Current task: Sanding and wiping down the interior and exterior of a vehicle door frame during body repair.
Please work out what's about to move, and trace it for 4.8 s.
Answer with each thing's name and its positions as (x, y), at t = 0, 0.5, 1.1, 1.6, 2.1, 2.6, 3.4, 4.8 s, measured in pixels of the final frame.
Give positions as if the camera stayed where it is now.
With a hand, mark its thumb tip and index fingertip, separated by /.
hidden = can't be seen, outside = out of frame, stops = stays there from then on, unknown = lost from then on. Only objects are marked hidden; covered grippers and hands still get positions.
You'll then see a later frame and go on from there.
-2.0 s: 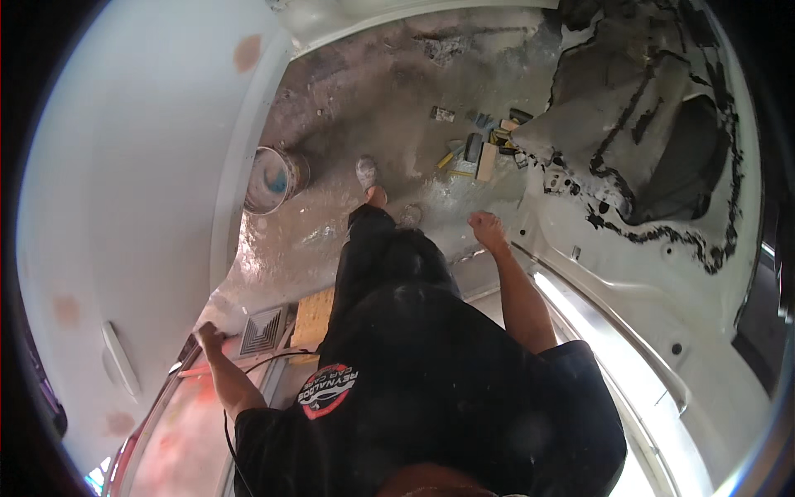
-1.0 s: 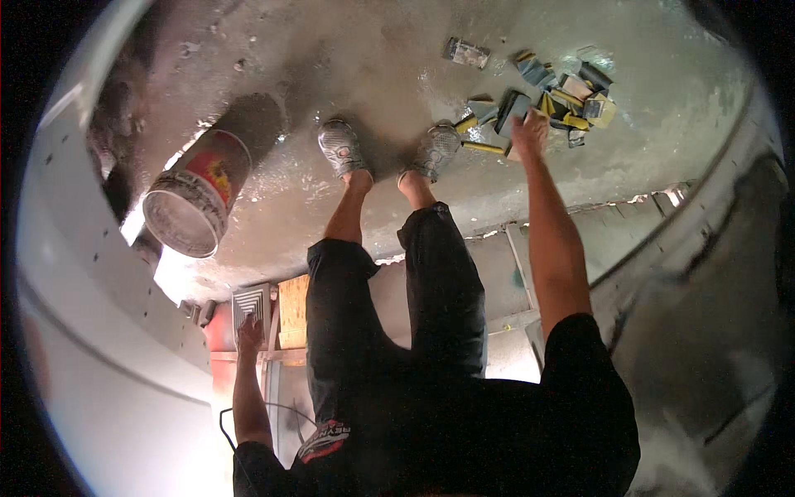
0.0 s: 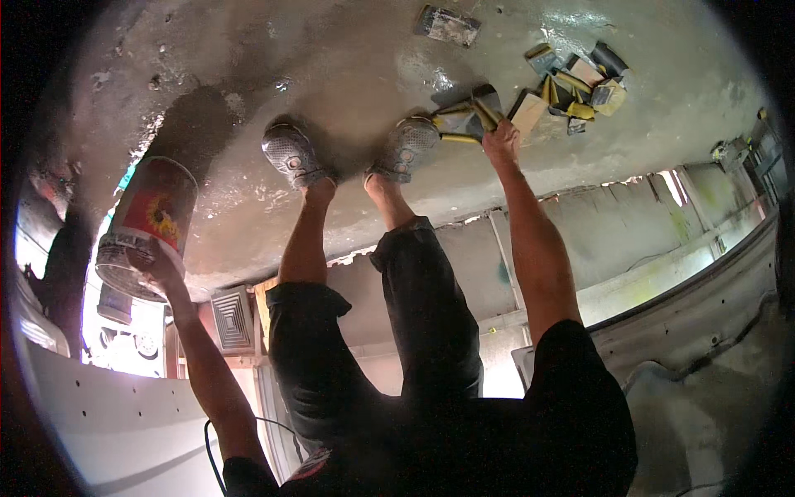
plastic bucket with red label: (149, 227) (156, 220) (167, 212) (174, 249) stops
yellow sanding pad with gray sandpaper: (486, 109) (503, 148) (471, 125) (463, 286) outside outside outside hidden
gray folded sandpaper: hidden (484, 164) (458, 139) (446, 276) outside outside outside hidden
left hand: (156, 236)/(129, 249) (163, 257)/(157, 255) (211, 250)/(206, 244) (246, 348)/(229, 330) (245, 432)/(244, 419) outside outside (247, 420)/(239, 403)
right hand: (494, 129)/(497, 119) (489, 150)/(500, 159) (475, 132)/(486, 126) (463, 271)/(476, 251) outside outside outside unknown

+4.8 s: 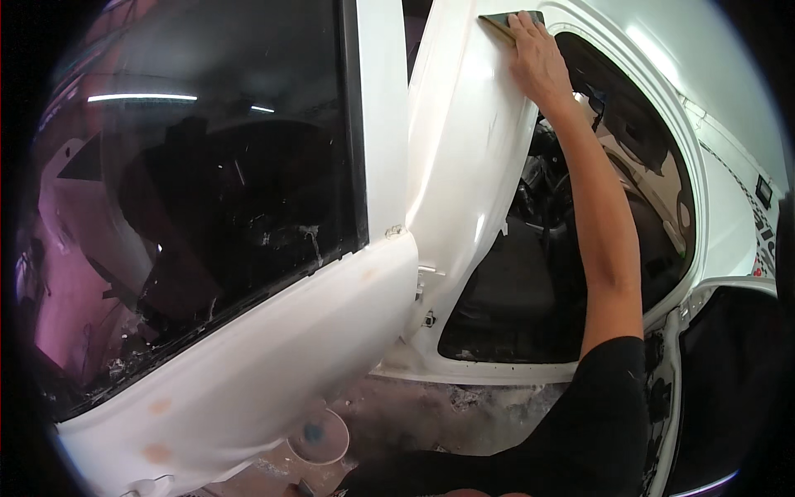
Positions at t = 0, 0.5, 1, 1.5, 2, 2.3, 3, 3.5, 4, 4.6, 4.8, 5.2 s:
yellow sanding pad with gray sandpaper: (509, 25) (519, 10) (534, 3) (530, 17) (499, 64) (495, 133) (496, 25) outside outside outside hidden hidden
left hand: (317, 485)/(307, 482) (314, 476)/(313, 479) (319, 483)/(309, 483) (318, 485)/(306, 482) (312, 479)/(302, 475) (305, 478)/(304, 476) (309, 471)/(311, 475) (307, 474)/(304, 478) (358, 467)/(351, 470) (343, 460)/(348, 467) (341, 460)/(346, 469) (340, 454)/(333, 460)
right hand: (529, 37)/(532, 16) (530, 17)/(533, 3) outside (535, 27)/(535, 4) (514, 105)/(504, 66) (519, 159)/(496, 127) (519, 45)/(499, 12) (505, 10)/outside outside outside outside outside

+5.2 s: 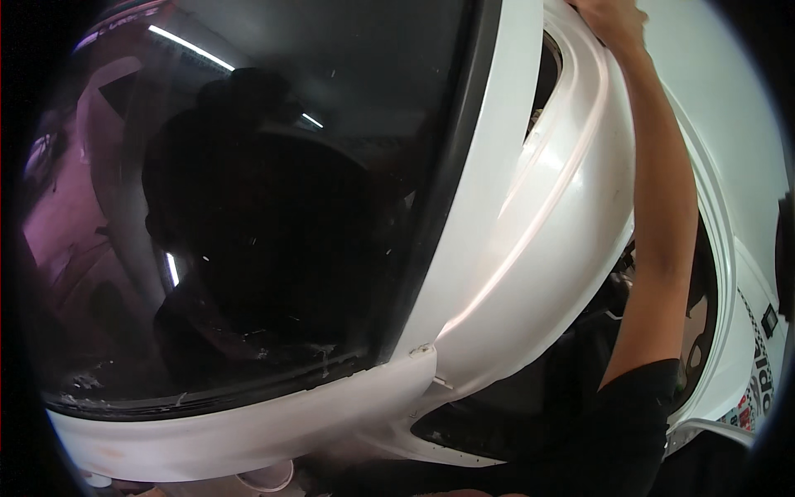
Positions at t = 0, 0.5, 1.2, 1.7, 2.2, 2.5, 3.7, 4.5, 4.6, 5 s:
yellow sanding pad with gray sandpaper: hidden hidden (664, 74) (711, 161) (727, 281) (724, 319) (594, 452) (577, 454) (566, 452) (612, 444)
gray folded sandpaper: hidden hidden hidden hidden hidden hidden (521, 439) (587, 441) (587, 432) (569, 436)
left hand: (276, 493)/(267, 496) outside outside/(261, 495) (247, 442)/(244, 438) (291, 426)/(289, 422) (344, 419)/(340, 415) (519, 436)/(519, 434) (582, 444)/(581, 443) (580, 435)/(579, 435) (572, 427)/(576, 424)
right hand: outside outside (654, 61)/(665, 56) (707, 148)/(715, 160) (730, 215)/(737, 222) (735, 300)/(739, 304) (598, 454)/(600, 450) (575, 453)/(575, 448) (567, 454)/(566, 449) (612, 446)/(617, 446)

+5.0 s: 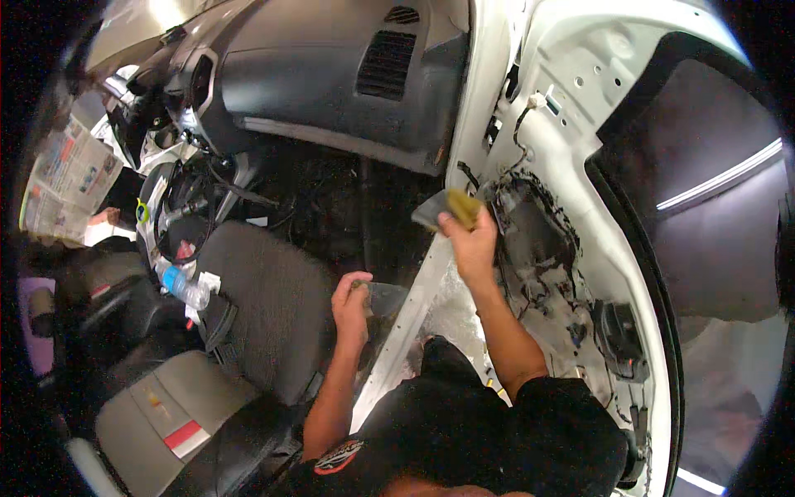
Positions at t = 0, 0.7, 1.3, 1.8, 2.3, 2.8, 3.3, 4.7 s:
yellow sanding pad with gray sandpaper: (447, 211) (448, 185) (473, 115) (466, 124) (478, 81) (480, 60) (481, 28) (486, 28)
gray folded sandpaper: (383, 298) (428, 172) (374, 277) (368, 300) (362, 307) (358, 309) hidden hidden
left hand: (368, 287)/(366, 271) (430, 183)/(435, 164) (384, 273)/(379, 260) (375, 300)/(371, 288) (370, 302)/(367, 291) (366, 305)/(363, 294) (361, 310)/(357, 300) (360, 318)/(355, 307)
right hand: (450, 216)/(459, 197) (445, 200)/(443, 168) (476, 135)/(491, 102) (462, 138)/(480, 109) (466, 100)/(484, 70) (466, 72)/(488, 47) (470, 45)/(494, 12) (473, 43)/(498, 13)

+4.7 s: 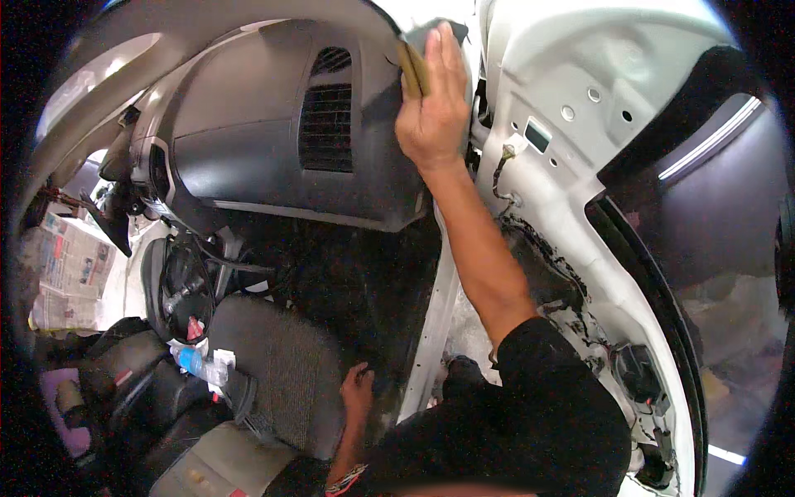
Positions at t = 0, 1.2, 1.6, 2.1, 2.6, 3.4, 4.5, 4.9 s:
yellow sanding pad with gray sandpaper: (427, 56) outside outside outside outside (461, 27) hidden hidden
right hand: (417, 79)/(437, 32) (233, 18)/outside (385, 7)/outside outside/(421, 7) (435, 4)/(430, 3) (439, 40)/(456, 15) unknown

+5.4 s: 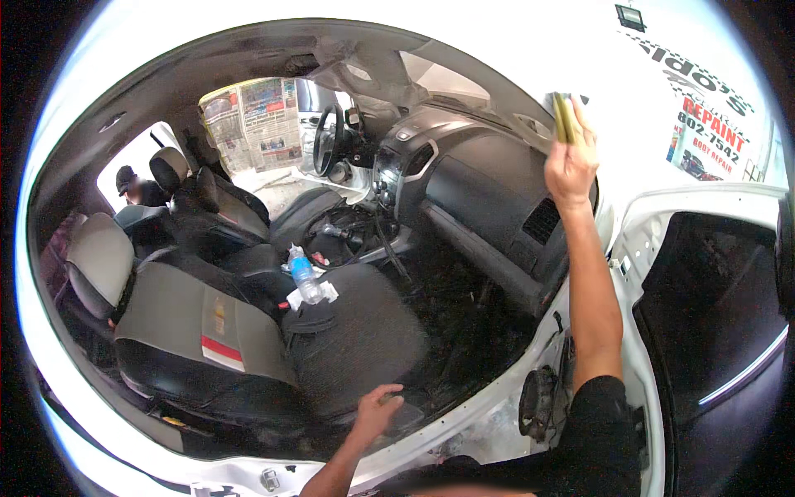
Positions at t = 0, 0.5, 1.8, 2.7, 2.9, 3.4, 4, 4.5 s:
yellow sanding pad with gray sandpaper: (566, 118) (486, 58) (238, 30) hidden hidden (135, 463) (146, 470) (193, 479)
gray folded sandpaper: (404, 414) (392, 411) (417, 408) outside outside outside outside outside
left hand: (407, 398)/(407, 385) (393, 397)/(390, 384) (412, 394)/(409, 381) (323, 491)/(317, 478) outside/(317, 489) outside outside outside
right hand: (555, 127)/(555, 89) (484, 78)/(470, 34) (272, 44)/(243, 18) unknown

